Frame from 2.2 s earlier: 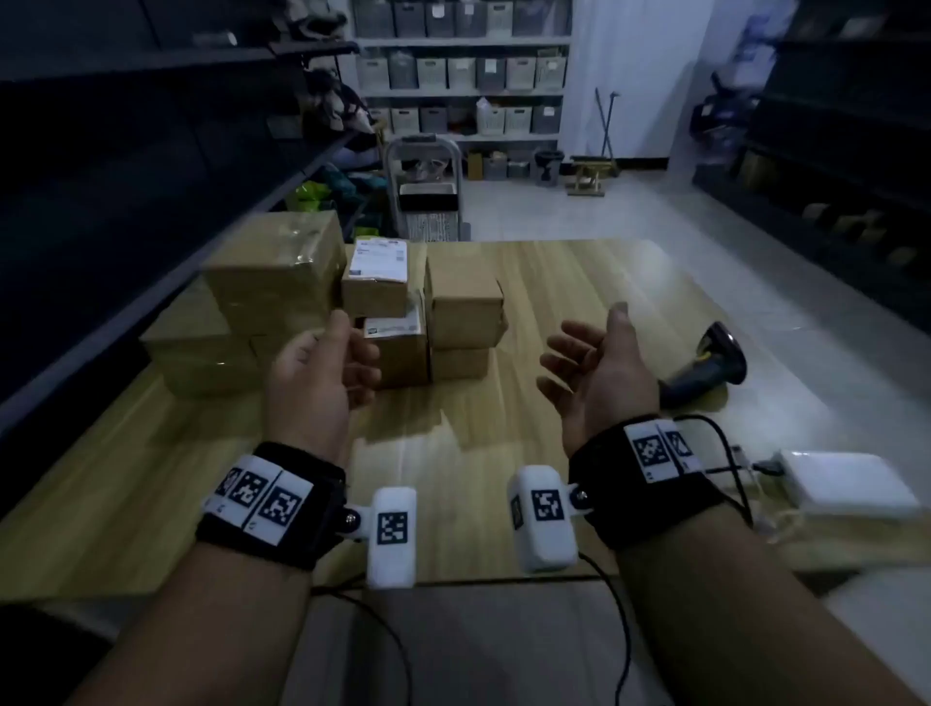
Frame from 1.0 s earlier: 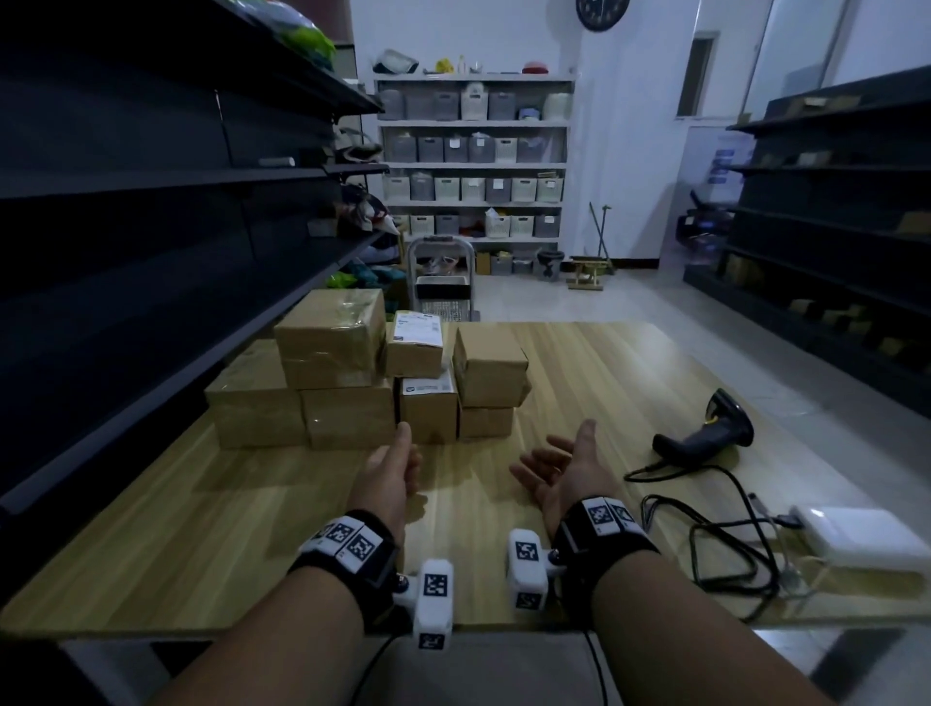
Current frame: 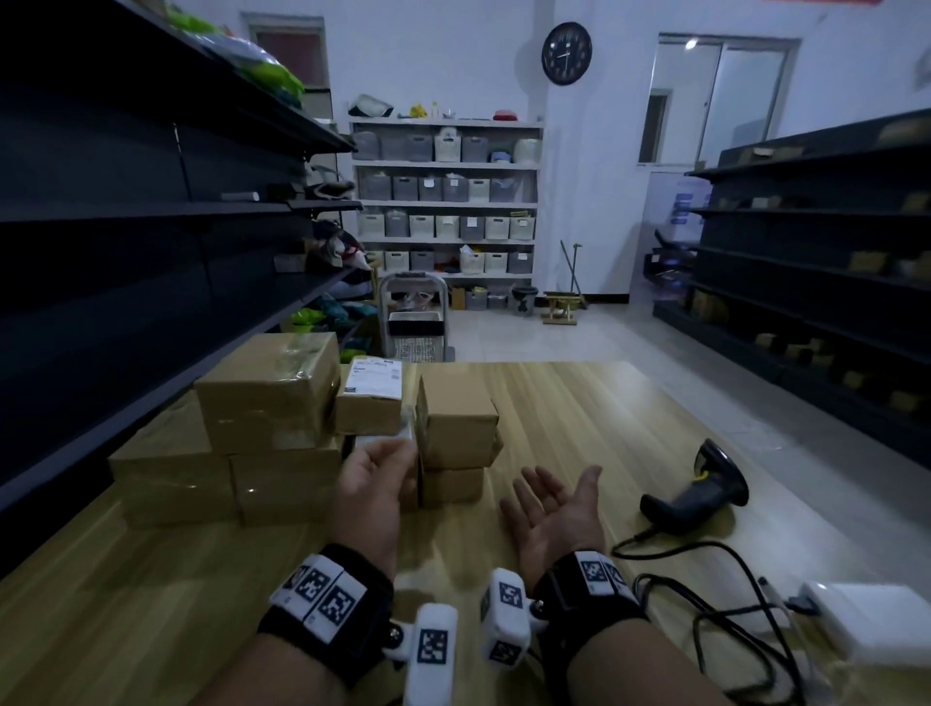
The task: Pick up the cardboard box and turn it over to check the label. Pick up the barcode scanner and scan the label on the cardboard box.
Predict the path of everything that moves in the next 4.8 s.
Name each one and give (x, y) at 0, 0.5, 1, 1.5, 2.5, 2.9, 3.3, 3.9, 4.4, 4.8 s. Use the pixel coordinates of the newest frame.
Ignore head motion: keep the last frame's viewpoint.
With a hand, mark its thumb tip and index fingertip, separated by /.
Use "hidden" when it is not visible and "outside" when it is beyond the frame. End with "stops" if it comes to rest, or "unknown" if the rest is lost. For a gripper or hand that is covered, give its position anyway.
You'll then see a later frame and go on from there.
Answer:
small cardboard box with white label: (458, 419) (458, 419) (474, 418) (487, 439) (487, 457) (491, 460) (490, 465) (483, 463) stops
left hand: (407, 448)/(405, 445) (409, 431)/(412, 411) (431, 452)/(435, 423) (440, 451)/(442, 439) (435, 445)/(464, 462) (459, 468)/(434, 422) (455, 458)/(449, 430) (455, 473)/(440, 427) (453, 473)/(439, 420) unknown
right hand: (592, 459)/(530, 467) (572, 434)/(509, 437) (569, 424)/(520, 429) (524, 429)/(530, 432) (527, 438)/(526, 444) (547, 439)/(537, 441) (554, 441)/(540, 442) (553, 445)/(535, 449) (632, 405)/(622, 412) unknown

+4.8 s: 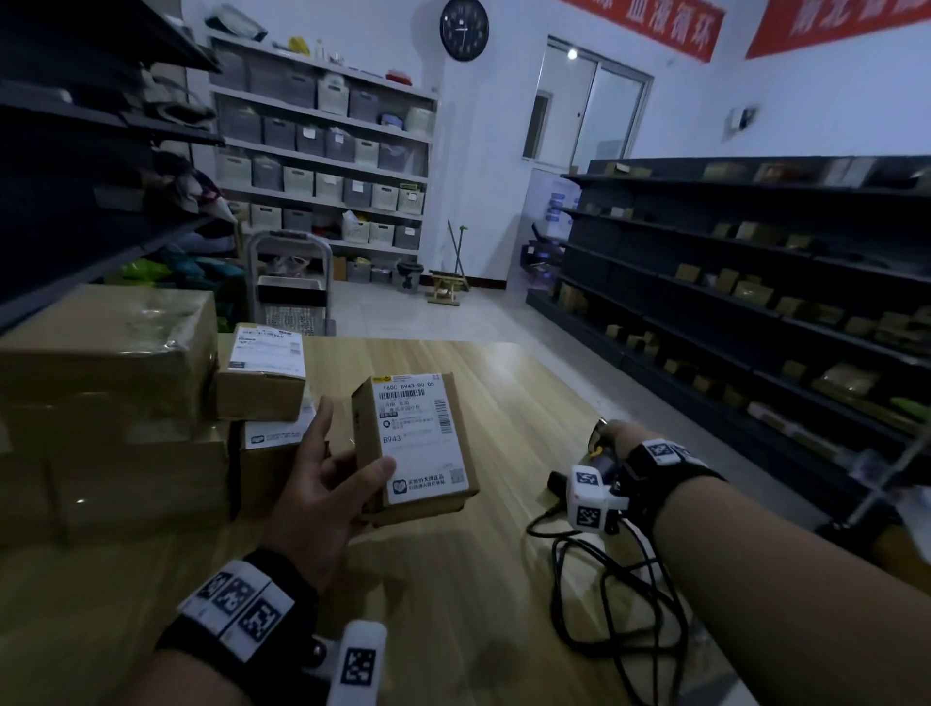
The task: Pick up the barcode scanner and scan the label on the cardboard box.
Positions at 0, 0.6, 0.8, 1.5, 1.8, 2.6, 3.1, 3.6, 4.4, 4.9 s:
small cardboard box with white label: (418, 444) (408, 440) (406, 439) (406, 427) (409, 426) (428, 468) (426, 481) stops
black barcode scanner: (598, 448) (591, 445) (587, 437) (518, 455) (541, 441) (573, 503) (568, 529) (564, 508) (557, 519) (560, 517)

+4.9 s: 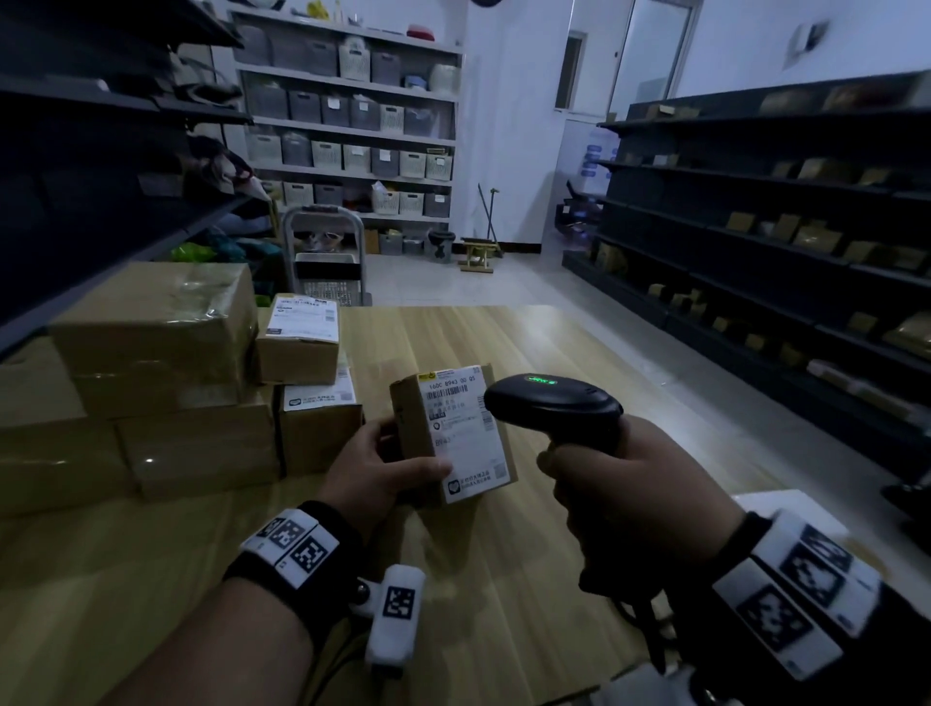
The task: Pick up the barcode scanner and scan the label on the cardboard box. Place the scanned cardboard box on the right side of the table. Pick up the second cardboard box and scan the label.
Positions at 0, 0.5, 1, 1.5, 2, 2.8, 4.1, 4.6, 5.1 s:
small cardboard box with white label: (452, 435) (453, 436) (461, 440) (492, 436) (531, 401) (537, 395) stops
black barcode scanner: (576, 444) (620, 464) (631, 474) (642, 468) (651, 469) (640, 468) (630, 466) (569, 427) (557, 424)
narrow cardboard box with white label: hidden hidden (381, 399) (381, 399) (381, 399) hidden (444, 419) (444, 405) (426, 395)
left hand: (447, 467)/(419, 420) (457, 470)/(421, 419) (463, 471)/(437, 434) (499, 431)/(473, 438) (539, 385)/(518, 409) (473, 429)/(448, 426) (408, 418)/(439, 408) (450, 420)/(439, 404) (432, 422)/(403, 398)
right hand: (550, 467)/(554, 474) (588, 447)/(575, 446) (621, 443)/(596, 442) (631, 441)/(616, 442) (631, 441)/(649, 466) (626, 441)/(621, 453) (611, 438)/(612, 458) (559, 399)/(545, 421) (545, 414)/(515, 412)

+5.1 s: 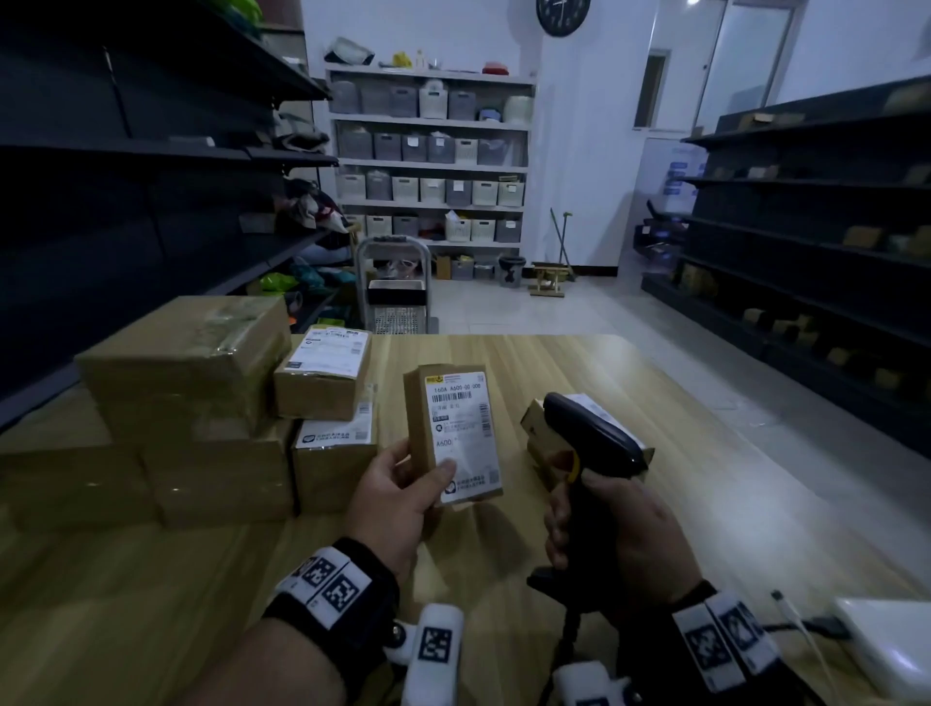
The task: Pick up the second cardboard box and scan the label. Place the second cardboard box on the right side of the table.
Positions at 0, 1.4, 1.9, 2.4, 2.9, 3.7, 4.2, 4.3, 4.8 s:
black barcode scanner: (589, 488) (587, 497) (668, 487) (690, 491) (704, 497) (694, 494) (596, 494) stops
narrow cardboard box with white label: (454, 435) (466, 439) (466, 451) (477, 459) (546, 454) stops
flat cardboard box with white label: (323, 373) (323, 373) (323, 373) (323, 373) (323, 373) (323, 373) (323, 373) (323, 373) (337, 351)
left hand: (453, 468)/(428, 438) (466, 471)/(440, 444) (452, 459)/(426, 435) (461, 453)/(444, 446) (544, 441)/(520, 449) (504, 442)/(495, 451) (386, 378)/(368, 372) (395, 359)/(356, 347) (387, 391)/(355, 369)
right hand: (573, 475)/(541, 467) (559, 503)/(568, 512) (653, 462)/(642, 452) (676, 457)/(663, 452) (698, 462)/(683, 459) (686, 464)/(683, 474) (585, 473)/(571, 466) (585, 474)/(569, 466) (579, 473)/(560, 473)

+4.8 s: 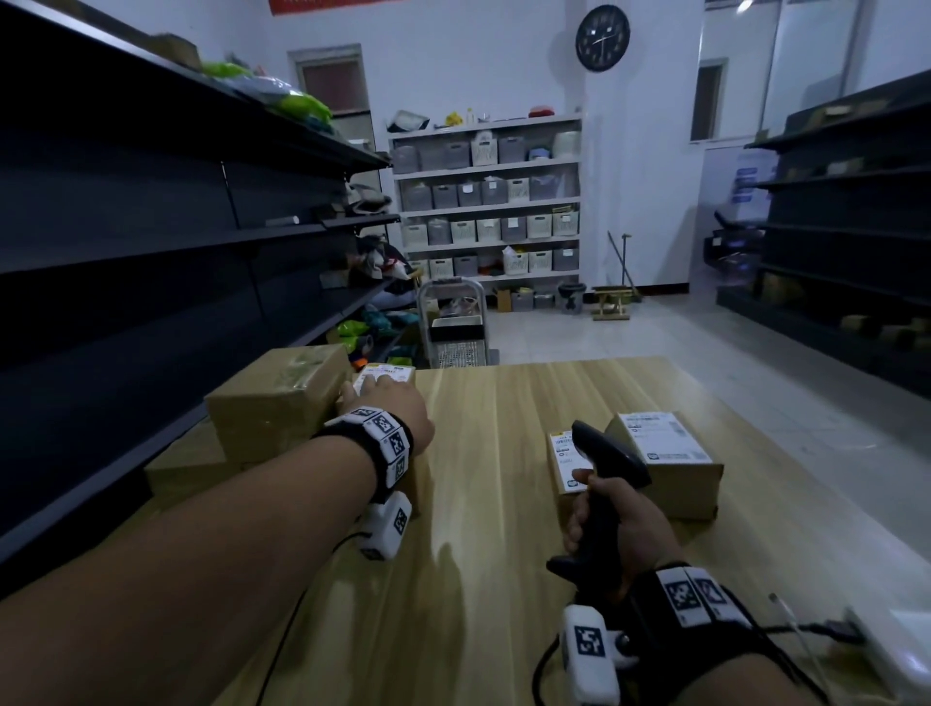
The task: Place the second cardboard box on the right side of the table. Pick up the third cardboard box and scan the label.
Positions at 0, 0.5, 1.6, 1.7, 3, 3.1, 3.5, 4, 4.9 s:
black barcode scanner: (602, 502) (601, 502) (606, 498) (603, 500) (581, 494) stops
flat cardboard box with white label: (384, 384) (411, 399) (487, 450) (487, 450) (498, 453) stops
left hand: (425, 415)/(400, 398) (430, 400)/(377, 370) (502, 473)/(479, 463) (502, 472)/(476, 463) (504, 486)/(476, 452) stops
right hand: (585, 480)/(573, 483) (585, 480)/(574, 479) (585, 475)/(584, 488) (580, 476)/(582, 489) (548, 488)/(565, 507) stops

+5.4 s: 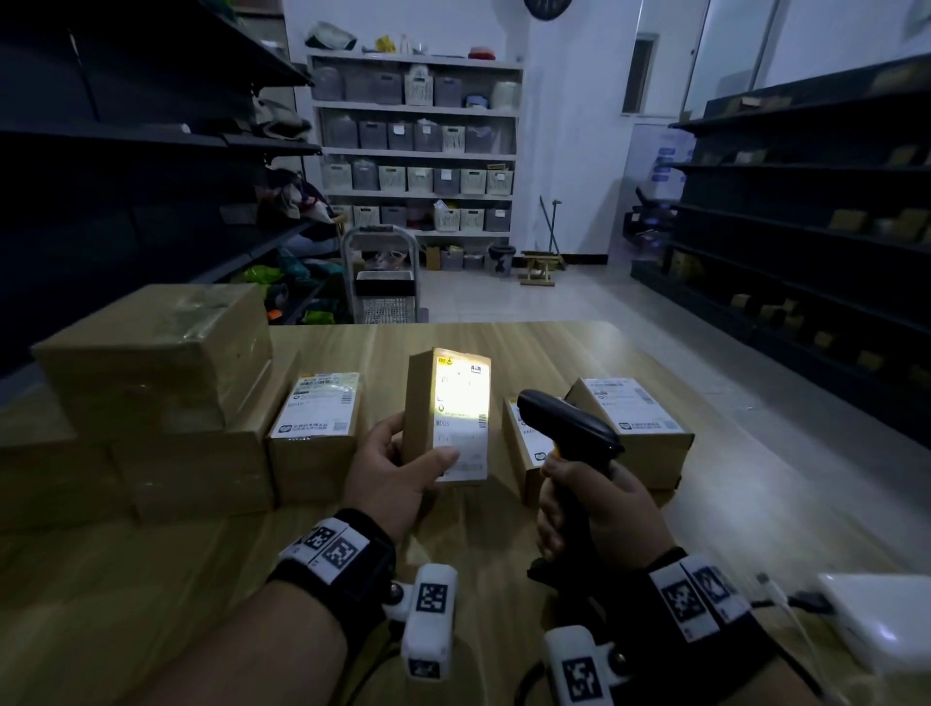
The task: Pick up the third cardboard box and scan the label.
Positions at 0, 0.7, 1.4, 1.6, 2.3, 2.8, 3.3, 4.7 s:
black barcode scanner: (572, 473) (573, 475) (574, 477) (571, 478) (564, 450) (616, 479) (644, 473) (654, 480)
left hand: (452, 446)/(421, 408) (452, 444)/(417, 406) (446, 440)/(416, 412) (443, 436)/(416, 417) (454, 435)/(420, 421) (451, 437)/(425, 430) stops
right hand: (540, 465)/(550, 483) (539, 466)/(545, 480) (539, 468)/(543, 475) (538, 469)/(543, 479) (532, 447)/(536, 442) (554, 484)/(573, 497) (591, 484)/(604, 500) (601, 492)/(606, 506)

